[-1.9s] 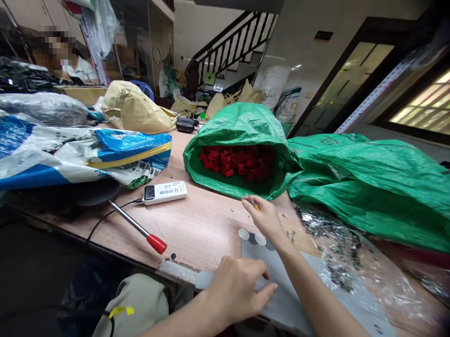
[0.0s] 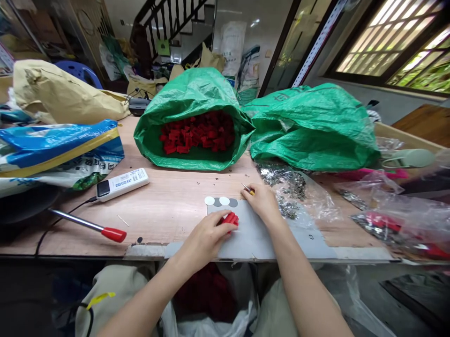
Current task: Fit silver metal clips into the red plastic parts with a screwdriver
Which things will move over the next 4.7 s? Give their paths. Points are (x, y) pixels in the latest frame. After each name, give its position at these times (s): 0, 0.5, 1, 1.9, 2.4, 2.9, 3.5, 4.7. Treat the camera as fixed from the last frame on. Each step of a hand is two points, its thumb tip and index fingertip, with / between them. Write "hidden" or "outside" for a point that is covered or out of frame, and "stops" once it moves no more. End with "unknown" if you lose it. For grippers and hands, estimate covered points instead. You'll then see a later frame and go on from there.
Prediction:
small yellow-handled screwdriver: (250, 191) (235, 206) (229, 210) (236, 208) (237, 209) (272, 208) (278, 215) (259, 213)
red plastic part: (230, 220) (215, 213) (215, 216) (218, 213) (222, 213) (218, 213) (220, 217) (220, 219)
left hand: (229, 233)/(240, 228) (217, 209)/(215, 209) (225, 219)/(216, 216) (222, 218)/(219, 214) (219, 219)/(222, 211) (220, 220)/(222, 210) (223, 222)/(223, 212) (221, 224)/(225, 215)
right hand: (244, 191)/(244, 193) (223, 203)/(229, 214) (221, 208)/(227, 218) (224, 206)/(231, 217) (226, 211)/(223, 211) (258, 210)/(257, 209) (276, 220)/(276, 224) (247, 215)/(250, 221)

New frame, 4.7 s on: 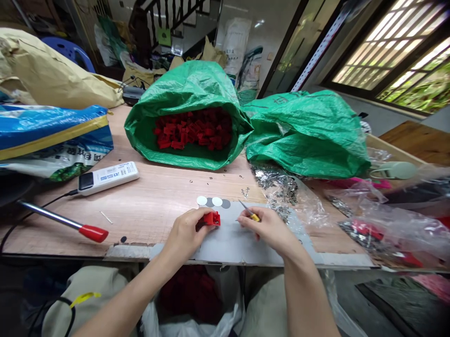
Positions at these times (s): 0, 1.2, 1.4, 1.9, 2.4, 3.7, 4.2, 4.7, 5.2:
small yellow-handled screwdriver: (252, 214) (230, 214) (232, 215) (230, 216) (226, 218) (225, 225) stops
left hand: (212, 224)/(217, 215) (210, 224)/(215, 217) (210, 227)/(216, 218) (212, 226)/(216, 216) (216, 231)/(212, 218) (218, 232)/(215, 223) stops
right hand: (240, 216)/(242, 222) (218, 215)/(219, 222) (217, 217)/(218, 222) (218, 219)/(221, 223) (226, 218)/(221, 215) (227, 225)/(216, 223) stops

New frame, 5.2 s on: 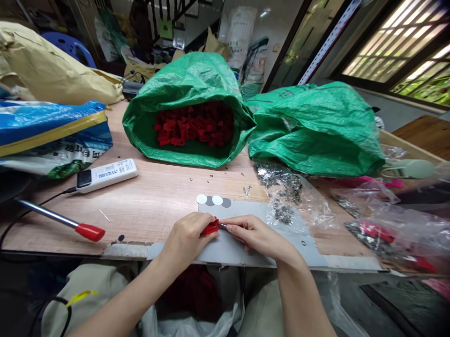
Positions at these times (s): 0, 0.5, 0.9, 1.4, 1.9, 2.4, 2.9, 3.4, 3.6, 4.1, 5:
small yellow-handled screwdriver: (225, 227) (225, 227) (225, 225) (225, 227) (225, 227) (224, 228) (225, 225) (224, 226) (224, 226) (226, 226) (208, 217)
red plastic part: (210, 227) (211, 227) (210, 227) (211, 226) (210, 226) (210, 226) (210, 225) (211, 226) (211, 227) (210, 228) (192, 211)
left hand: (217, 232)/(216, 225) (216, 232)/(216, 224) (216, 231)/(215, 224) (216, 231)/(215, 224) (216, 232)/(215, 224) (215, 231)/(213, 225) (214, 229)/(212, 222) (216, 230)/(214, 224) (217, 229)/(215, 226) (216, 230)/(214, 227) (191, 196)/(191, 213)
right hand: (225, 227)/(214, 225) (224, 227)/(213, 226) (227, 227)/(215, 225) (225, 227)/(213, 224) (227, 228)/(214, 225) (224, 227)/(213, 228) (224, 223)/(212, 224) (223, 225)/(212, 225) (223, 226)/(210, 224) (222, 227)/(211, 231) (207, 221)/(197, 201)

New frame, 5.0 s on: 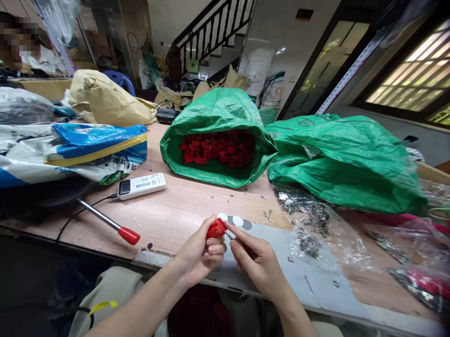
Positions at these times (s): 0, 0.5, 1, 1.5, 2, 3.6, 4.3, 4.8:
small yellow-handled screwdriver: (233, 238) (239, 227) (268, 230) (257, 220) hidden hidden (267, 212) (250, 223)
red plastic part: hidden hidden hidden hidden hidden (242, 222) (222, 225) (224, 229)
left hand: (214, 214)/(216, 231) (222, 215)/(219, 238) (281, 307)/(283, 287) (243, 156)/(240, 146) (244, 160)/(237, 152) (250, 229)/(246, 215) (222, 214)/(227, 214) (225, 217)/(225, 221)
right hand: (231, 242)/(221, 220) (244, 229)/(240, 214) (267, 215)/(260, 205) (260, 218)/(246, 212) unknown

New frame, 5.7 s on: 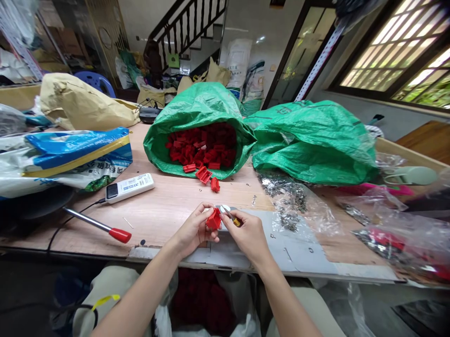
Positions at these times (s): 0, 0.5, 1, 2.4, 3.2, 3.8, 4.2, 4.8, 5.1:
small yellow-handled screwdriver: (233, 218) (231, 213) (223, 214) (283, 228) (257, 221) (236, 221) (238, 226) (236, 231) (235, 231)
red plastic part: (213, 220) (211, 219) (210, 222) (220, 226) stops
left hand: (215, 208)/(214, 210) (212, 209)/(211, 210) (211, 211)/(212, 213) (219, 230)/(224, 221) (223, 233)/(222, 227) stops
right hand: (222, 215)/(221, 219) (221, 213)/(222, 220) (218, 214)/(220, 223) (271, 232)/(278, 239) (248, 224)/(250, 230) (227, 221)/(228, 227) (236, 223)/(233, 225) (234, 230)/(230, 237) (234, 230)/(232, 240)

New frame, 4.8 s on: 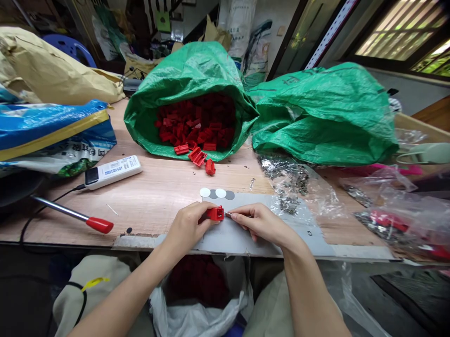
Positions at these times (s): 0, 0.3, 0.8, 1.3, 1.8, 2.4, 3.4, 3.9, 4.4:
small yellow-handled screwdriver: (231, 215) (230, 215) (234, 215) (231, 215) (231, 215) (221, 211) (231, 218) (335, 194) outside
red plastic part: (216, 213) (216, 213) (216, 215) (216, 214) (217, 214) (205, 201) (211, 210) hidden hidden
small clear bag of metal clips: (364, 192) (364, 192) (364, 192) (364, 192) (364, 192) (364, 192) (364, 192) (379, 181) (397, 168)
left hand: (215, 218)/(219, 212) (214, 217)/(220, 213) (216, 219)/(220, 212) (216, 219)/(220, 211) (217, 218)/(218, 212) (199, 198)/(203, 206) (205, 209)/(205, 216) (211, 291)/(220, 270) (245, 275)/(251, 265)
right hand: (230, 215)/(225, 222) (229, 215)/(227, 224) (229, 216)/(225, 222) (228, 215)/(224, 220) (228, 214)/(225, 219) (220, 216)/(211, 194) (227, 207)/(216, 197) unknown

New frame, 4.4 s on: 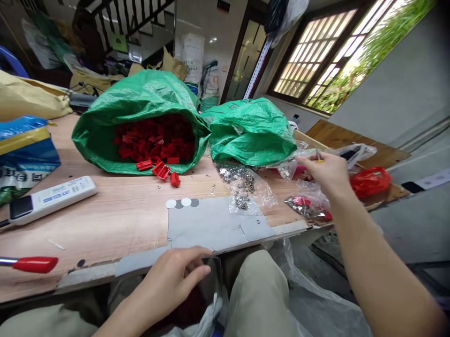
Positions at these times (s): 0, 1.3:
small yellow-handled screwdriver: (319, 157) (230, 209)
small clear bag of metal clips: (294, 165) (210, 210)
left hand: (209, 267)/(215, 258) (201, 184)/(200, 189)
right hand: (293, 154)/(302, 162) (220, 210)/(223, 218)

